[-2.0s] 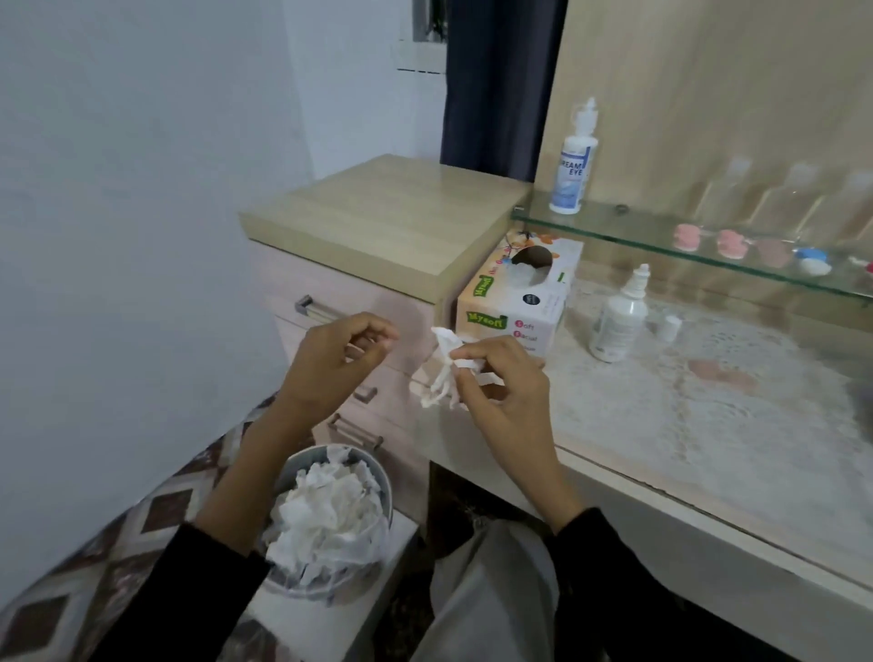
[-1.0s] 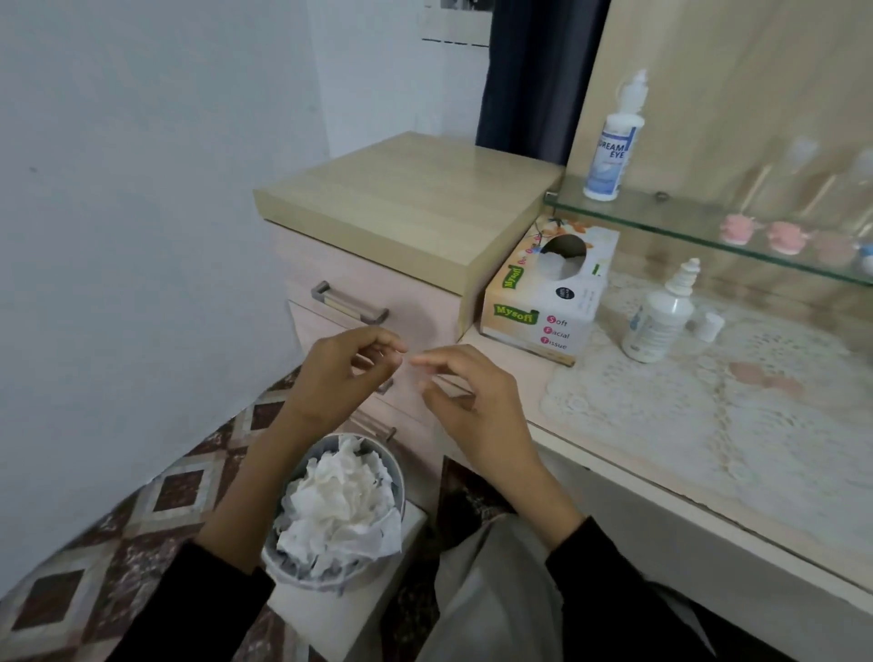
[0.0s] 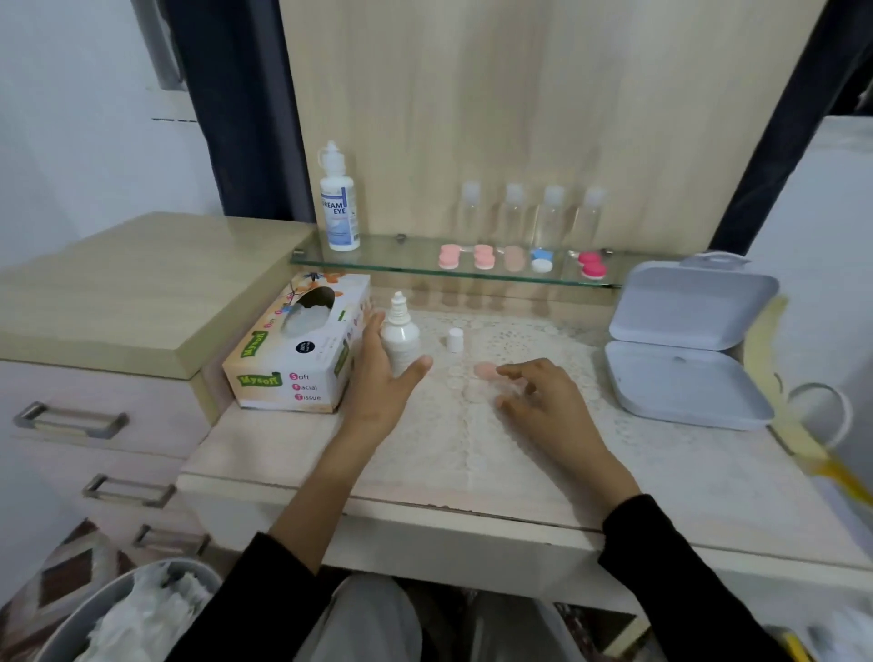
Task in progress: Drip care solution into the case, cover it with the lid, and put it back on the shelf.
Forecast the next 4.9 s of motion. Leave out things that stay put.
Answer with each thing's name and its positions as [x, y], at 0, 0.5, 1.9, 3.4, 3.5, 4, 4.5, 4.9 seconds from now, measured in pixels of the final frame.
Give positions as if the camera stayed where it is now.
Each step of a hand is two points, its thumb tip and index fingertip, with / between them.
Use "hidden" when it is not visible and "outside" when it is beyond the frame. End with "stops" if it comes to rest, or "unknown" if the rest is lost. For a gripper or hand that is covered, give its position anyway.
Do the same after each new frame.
small white dropper bottle: [401, 341] [410, 345] [431, 373] [434, 374] [434, 375] [443, 371] [459, 375] [463, 375]
left hand: [432, 354]/[382, 307] [433, 362]/[414, 323] [423, 377]/[448, 339] [400, 393]/[425, 363] [405, 396]/[426, 363] [437, 386]/[451, 339] [453, 386]/[474, 344] [456, 375]/[473, 346]

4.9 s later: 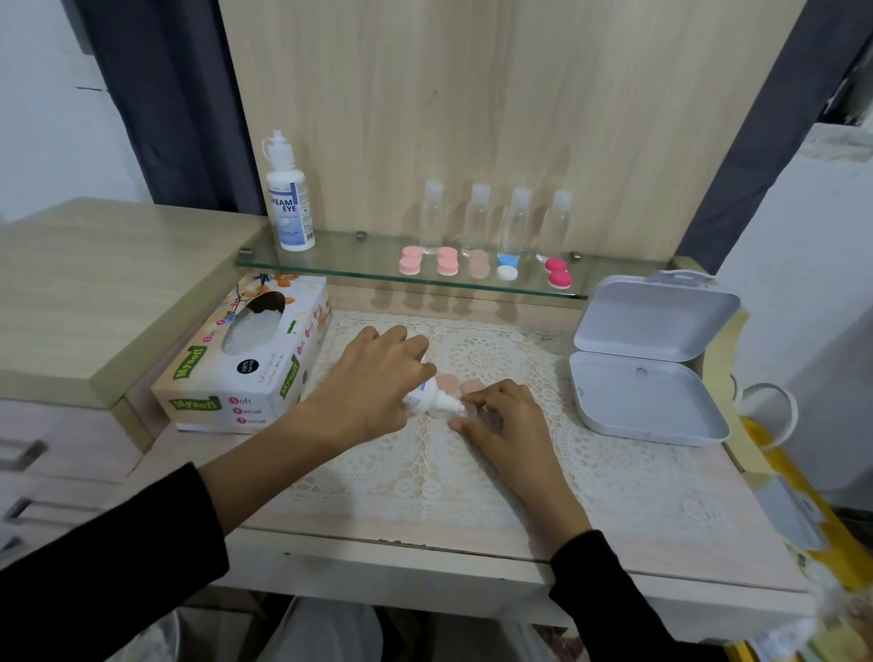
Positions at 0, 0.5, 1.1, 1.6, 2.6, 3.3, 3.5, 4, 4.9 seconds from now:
small white dropper bottle: [420, 394] [418, 395] [370, 350] [359, 362] stops
pale peach lens case lid: [447, 384] [447, 384] [447, 384] [447, 384] [448, 394] [443, 405] stops
left hand: [412, 395]/[431, 363] [406, 404]/[423, 371] [395, 368]/[365, 330] [376, 393]/[330, 355] [408, 410]/[448, 376] [445, 411]/[451, 394] [440, 409]/[453, 395] [450, 413]/[441, 387] [440, 410]/[450, 390]

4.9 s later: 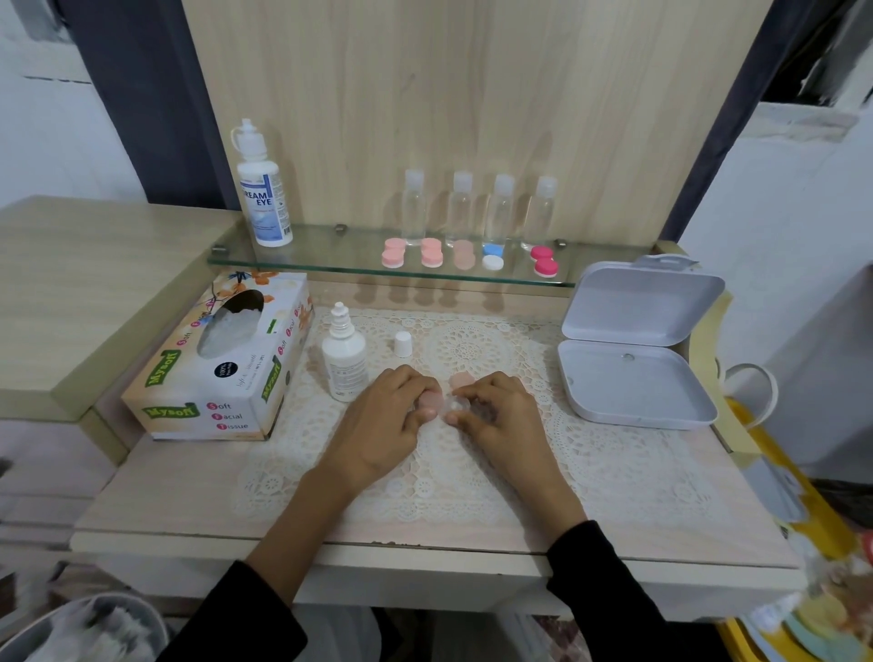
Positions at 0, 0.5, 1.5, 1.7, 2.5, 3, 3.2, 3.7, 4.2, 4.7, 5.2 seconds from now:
pale peach lens case lid: [461, 381] [461, 381] [461, 381] [461, 381] [461, 381] [470, 385] [456, 396] stops
right hand: [445, 409]/[452, 385] [442, 409]/[452, 383] [442, 408]/[449, 383] [444, 409]/[450, 384] [483, 401]/[458, 362] [477, 401]/[463, 370] [473, 415]/[445, 383] [455, 408]/[449, 391] [459, 413]/[447, 390] [456, 410]/[448, 386] [451, 413]/[445, 386]

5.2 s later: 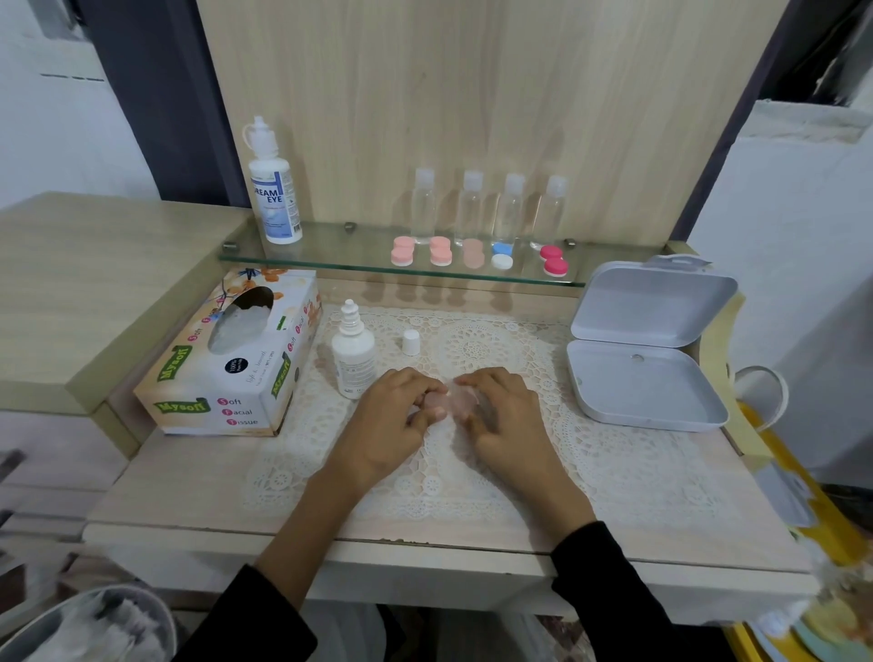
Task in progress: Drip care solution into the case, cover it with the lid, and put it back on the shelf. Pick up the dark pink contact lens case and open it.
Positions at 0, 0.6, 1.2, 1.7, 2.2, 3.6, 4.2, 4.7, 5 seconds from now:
clear lens case base: [449, 404] [449, 405] [449, 404] [463, 395] [483, 361] [528, 259] stops
pale peach lens case lid: [434, 401] [435, 401] [436, 400] [455, 384] [479, 350] [526, 250] stops
pale peach lens case lid: [461, 397] [461, 401] [463, 401] [473, 399] [488, 367] [532, 262] stops
white lens case base: [554, 266] [554, 266] [554, 266] [554, 266] [554, 266] hidden [555, 270] [488, 356] [463, 398]
dark pink lens case lid: [551, 252] [551, 252] [551, 252] [551, 252] [551, 252] [551, 252] [552, 256] [477, 343] [447, 391]
dark pink lens case lid: [555, 265] [555, 265] [555, 265] [555, 265] [555, 265] hidden [556, 270] [499, 361] [477, 395]
left hand: [443, 408]/[446, 387] [441, 407]/[446, 386] [440, 406]/[445, 383] [439, 396]/[436, 362] stops
right hand: [459, 412]/[453, 385] [461, 413]/[453, 393] [458, 412]/[460, 394] [460, 409]/[473, 392] [476, 368]/[489, 364] [536, 264]/[541, 253] [546, 271]/[554, 276] [493, 365]/[492, 351] [477, 403]/[464, 385]

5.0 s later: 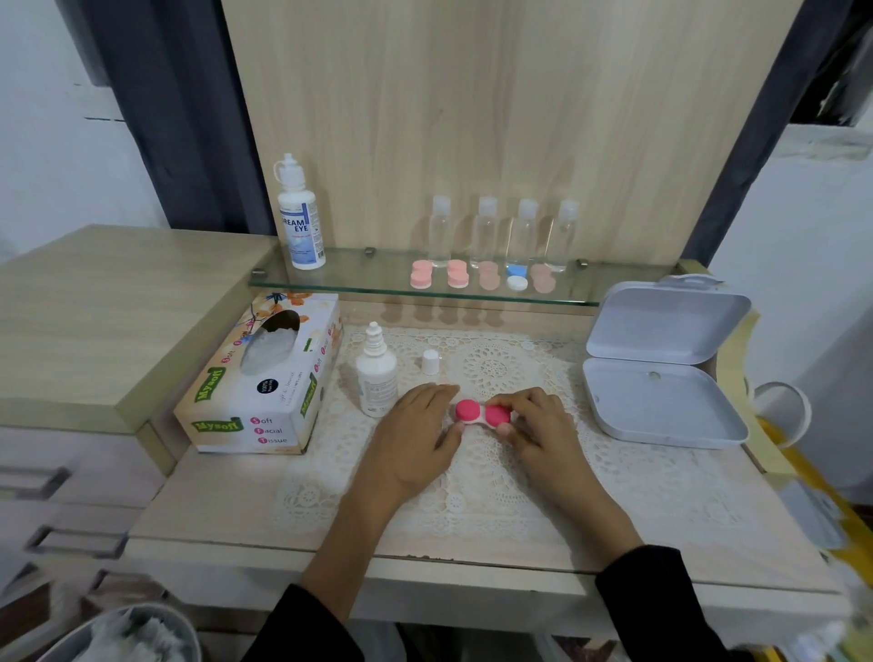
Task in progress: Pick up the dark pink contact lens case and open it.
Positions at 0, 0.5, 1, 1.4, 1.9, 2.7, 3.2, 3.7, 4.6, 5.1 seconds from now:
left hand: [461, 419]/[458, 381] [474, 430]/[471, 411] [481, 433]/[473, 400] [478, 433]/[469, 400] [470, 433]/[470, 401] [462, 437]/[475, 408] [477, 429]/[462, 415] [465, 407]/[456, 395] [478, 432]/[468, 408] [479, 431]/[467, 408]
right hand: [496, 421]/[482, 403] [501, 428]/[479, 406] [495, 426]/[480, 408] [494, 426]/[480, 405] [495, 428]/[480, 406] [496, 429]/[482, 408] [496, 432]/[479, 409] [497, 432]/[480, 410] [491, 433]/[481, 412] [472, 430]/[487, 419]

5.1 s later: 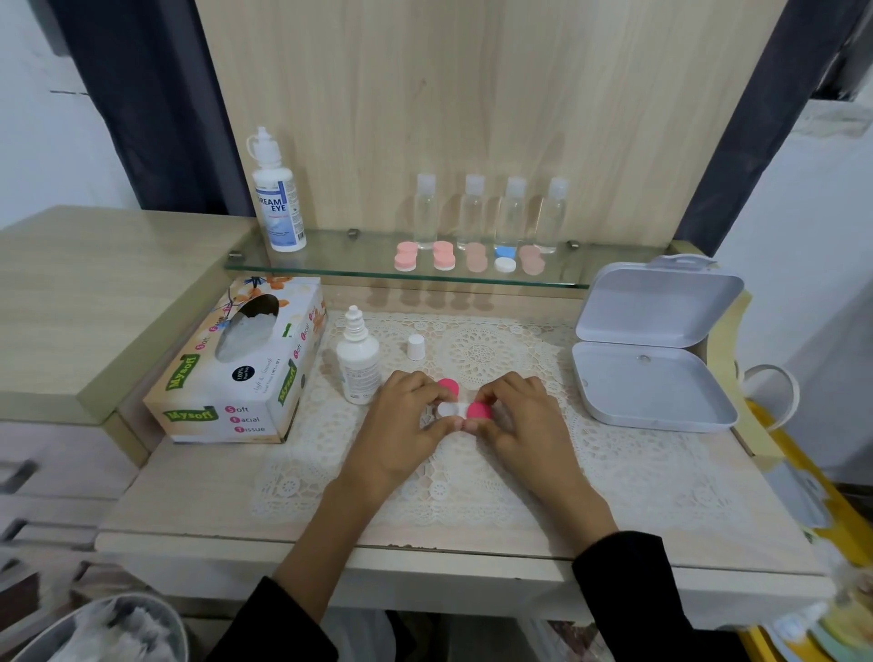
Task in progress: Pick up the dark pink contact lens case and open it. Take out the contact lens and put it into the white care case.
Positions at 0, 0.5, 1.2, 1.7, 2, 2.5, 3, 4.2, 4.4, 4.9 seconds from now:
dark pink lens case lid: [479, 411] [479, 411] [479, 410] [479, 408] [478, 409] [479, 409] [479, 409] [476, 387] stops
left hand: [464, 418]/[453, 393] [465, 417]/[454, 393] [469, 418]/[453, 394] [465, 421]/[454, 393] [466, 421]/[455, 394] [465, 421]/[453, 394] [467, 422]/[453, 394] [465, 421]/[452, 395] [464, 419]/[453, 392] [460, 406]/[438, 362]
right hand: [457, 416]/[473, 405] [458, 419]/[476, 394] [459, 416]/[479, 399] [469, 414]/[477, 396] [474, 414]/[464, 388] [472, 417]/[467, 386] [470, 418]/[471, 393] [490, 396]/[469, 367] [486, 409]/[473, 394] [475, 411]/[479, 395]

